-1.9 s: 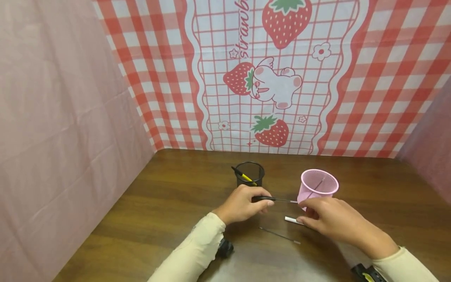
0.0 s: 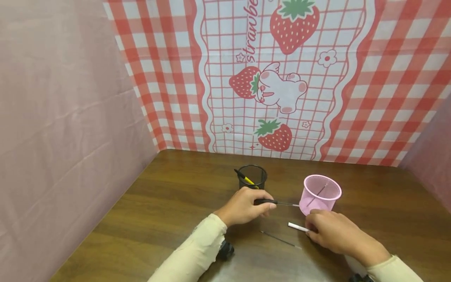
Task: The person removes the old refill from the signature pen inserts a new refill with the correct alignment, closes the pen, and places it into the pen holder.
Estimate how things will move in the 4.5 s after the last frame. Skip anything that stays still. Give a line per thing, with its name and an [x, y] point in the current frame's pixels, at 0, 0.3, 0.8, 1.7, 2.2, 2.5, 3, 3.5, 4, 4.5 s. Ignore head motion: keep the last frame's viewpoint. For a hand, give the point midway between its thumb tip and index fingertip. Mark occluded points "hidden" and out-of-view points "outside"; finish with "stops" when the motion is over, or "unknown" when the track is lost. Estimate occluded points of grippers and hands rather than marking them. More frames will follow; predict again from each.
white pen barrel: [301, 228] [302, 229] [304, 229] [306, 221] [306, 216] [308, 215] [308, 212] [308, 210] [310, 208] [308, 207]
right hand: [311, 232] [313, 231] [315, 232] [319, 227] [319, 223] [320, 221] [320, 220] [321, 219] [321, 215] [320, 213]

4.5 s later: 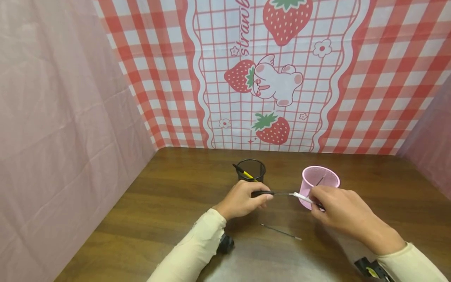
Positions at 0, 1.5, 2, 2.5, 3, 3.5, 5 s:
white pen barrel: [306, 199] [300, 197] [299, 197] [298, 198] [298, 199] [297, 199] [291, 195]
right hand: [317, 205] [308, 197] [307, 200] [306, 200] [305, 201] [304, 201] [296, 196]

